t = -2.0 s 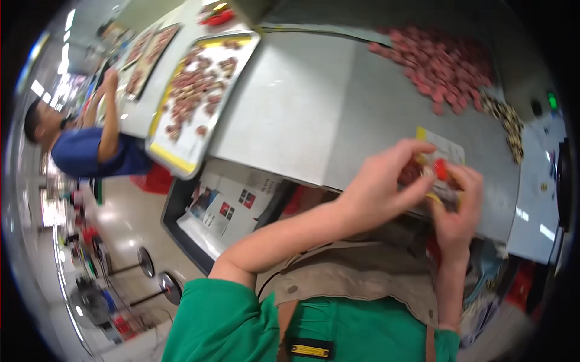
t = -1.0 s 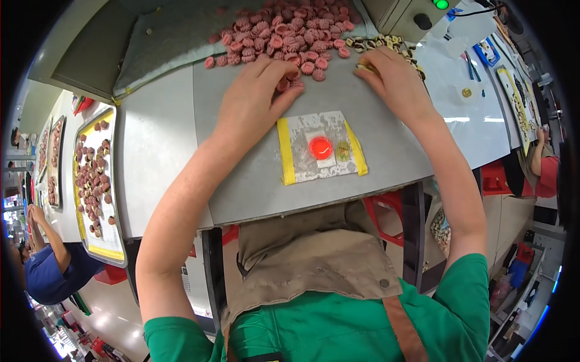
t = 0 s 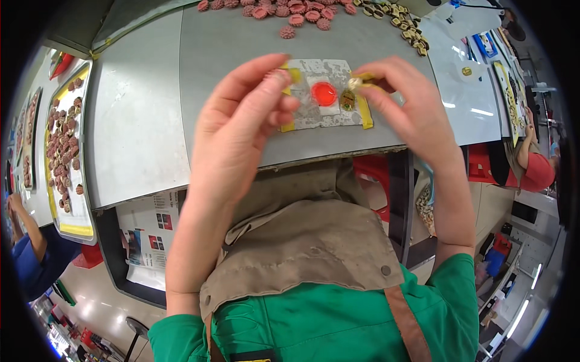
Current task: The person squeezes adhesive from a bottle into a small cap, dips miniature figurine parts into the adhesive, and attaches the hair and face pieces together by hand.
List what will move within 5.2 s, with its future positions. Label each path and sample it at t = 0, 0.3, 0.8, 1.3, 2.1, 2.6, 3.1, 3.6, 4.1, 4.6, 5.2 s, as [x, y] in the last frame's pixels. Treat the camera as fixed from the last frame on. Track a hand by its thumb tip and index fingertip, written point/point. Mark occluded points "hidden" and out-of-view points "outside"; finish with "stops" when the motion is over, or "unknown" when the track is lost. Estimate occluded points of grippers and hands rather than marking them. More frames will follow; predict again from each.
pink figurine hair piece: [279, 80] [299, 88] [289, 88] [323, 96] [337, 121] hidden hidden hidden hidden hidden hidden
cream figurine face piece: [355, 84] [324, 95] [322, 98] [334, 100] [342, 126] hidden hidden hidden hidden hidden hidden
pink figurine hair piece: [287, 32] [287, 32] [287, 32] [287, 32] [287, 32] [287, 32] [287, 32] [288, 54] [289, 83] [285, 89] [287, 89]
cream figurine face piece: hidden hidden hidden hidden hidden hidden hidden [377, 72] [374, 66] [371, 61] [375, 67]
left hand: [271, 79]/[279, 59] [289, 92]/[297, 67] [268, 88]/[285, 74] [320, 96]/[326, 88] [340, 134]/[325, 83] [227, 98]/[216, 71] [136, 66]/[135, 48] [272, 48]/[274, 35] [275, 76]/[287, 61] [267, 84]/[283, 68] [261, 86]/[283, 68]
right hand: [370, 91]/[366, 76] [335, 102]/[330, 87] [333, 105]/[327, 91] [340, 108]/[337, 88] [333, 130]/[345, 111] [363, 113]/[377, 86] [411, 61]/[418, 53] [389, 74]/[379, 66] [380, 66]/[372, 55] [378, 57]/[373, 51] [386, 72]/[377, 58]

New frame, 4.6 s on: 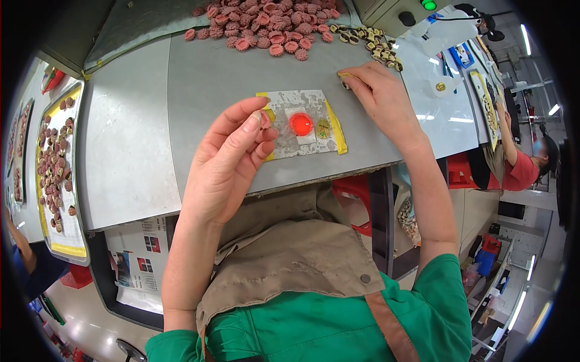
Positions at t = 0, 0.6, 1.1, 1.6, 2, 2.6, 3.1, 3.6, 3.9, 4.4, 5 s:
pink figurine hair piece: [264, 119] [271, 118] [269, 118] [266, 117] [267, 117] [282, 118] [296, 144] [290, 150] hidden hidden hidden
cream figurine face piece: [346, 85] [350, 91] [344, 97] [300, 128] [299, 125] [295, 121] [311, 147] [306, 150] hidden hidden hidden
left hand: [247, 119]/[262, 100] [241, 119]/[262, 99] [245, 122]/[262, 98] [242, 121]/[260, 99] [242, 117]/[261, 99] [281, 132]/[282, 112] [304, 156]/[285, 108] [300, 156]/[288, 119] [64, 160]/[61, 156] [209, 58]/[206, 42] [196, 84]/[200, 76]
right hand: [353, 81]/[348, 76] [360, 96]/[352, 83] [353, 106]/[347, 91] [310, 132]/[300, 118] [311, 132]/[304, 118] [301, 132]/[298, 112] [294, 159]/[301, 131] [299, 150]/[305, 133] [378, 75]/[381, 58] [370, 90]/[371, 81] [372, 123]/[374, 111]

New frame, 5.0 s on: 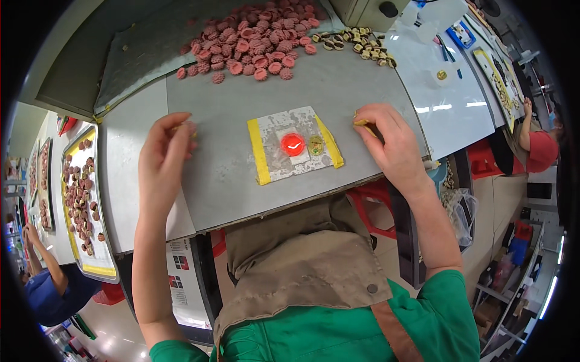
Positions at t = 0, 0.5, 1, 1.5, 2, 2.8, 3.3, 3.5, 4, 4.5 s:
pink figurine hair piece: hidden [246, 141] [185, 155] [232, 151] [241, 151] [260, 155] [272, 154] [273, 159] [294, 167] hidden
cream figurine face piece: hidden [350, 121] [330, 107] [326, 114] [286, 147] [285, 144] [283, 155] [282, 161] [300, 171] hidden
left hand: [184, 128]/[189, 118] [232, 145]/[243, 127] [171, 159]/[185, 135] [213, 150]/[234, 130] [218, 153]/[240, 131] [248, 161]/[256, 141] [267, 165]/[267, 145] [271, 166]/[265, 143] [301, 179]/[283, 145] [86, 202]/[85, 198]
right hand: [362, 132]/[361, 120] [351, 129]/[349, 115] [340, 114]/[334, 97] [337, 119]/[331, 107] [301, 155]/[287, 141] [300, 151]/[290, 139] [288, 163]/[282, 143] [284, 174]/[282, 147] [291, 175]/[294, 161] [367, 81]/[367, 69]

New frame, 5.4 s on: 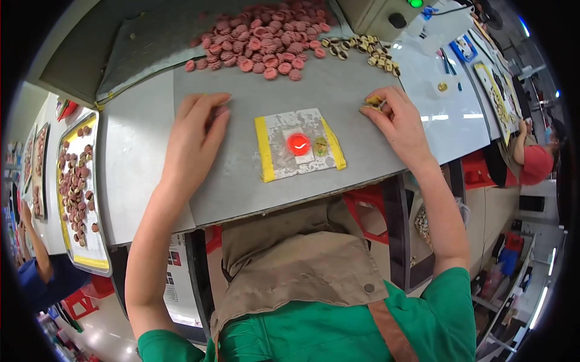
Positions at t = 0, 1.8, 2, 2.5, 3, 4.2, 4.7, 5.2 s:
pink figurine hair piece: hidden [267, 133] [270, 135] [277, 138] [282, 142] hidden hidden hidden
cream figurine face piece: [372, 104] [292, 149] [293, 147] [297, 146] [282, 148] hidden hidden hidden
left hand: [224, 114]/[226, 101] [244, 142]/[260, 121] [243, 144]/[258, 121] [249, 146]/[264, 128] [268, 153]/[270, 132] [103, 182]/[97, 180] [71, 180]/[73, 173] [142, 93]/[139, 75]
right hand: [368, 110]/[373, 100] [303, 148]/[295, 135] [303, 150]/[295, 140] [308, 154]/[300, 143] [285, 158]/[284, 138] [374, 148]/[373, 133] [418, 159]/[419, 153] [443, 85]/[458, 83]

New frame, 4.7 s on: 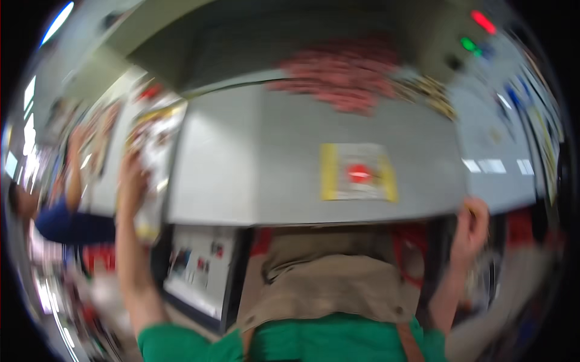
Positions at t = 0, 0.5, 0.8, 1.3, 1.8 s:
translucent adhesive squeeze bottle: [495, 137] [495, 137] [483, 131] [381, 188] [381, 184]
left hand: [126, 168]/[130, 162] [207, 106]/[205, 89] [324, 108]/[332, 95] [311, 111]/[316, 103] [307, 106]/[312, 97]
right hand: [465, 205]/[466, 199] [497, 125]/[510, 123] [471, 136]/[474, 128] [378, 205]/[388, 179] [379, 201]/[389, 177]

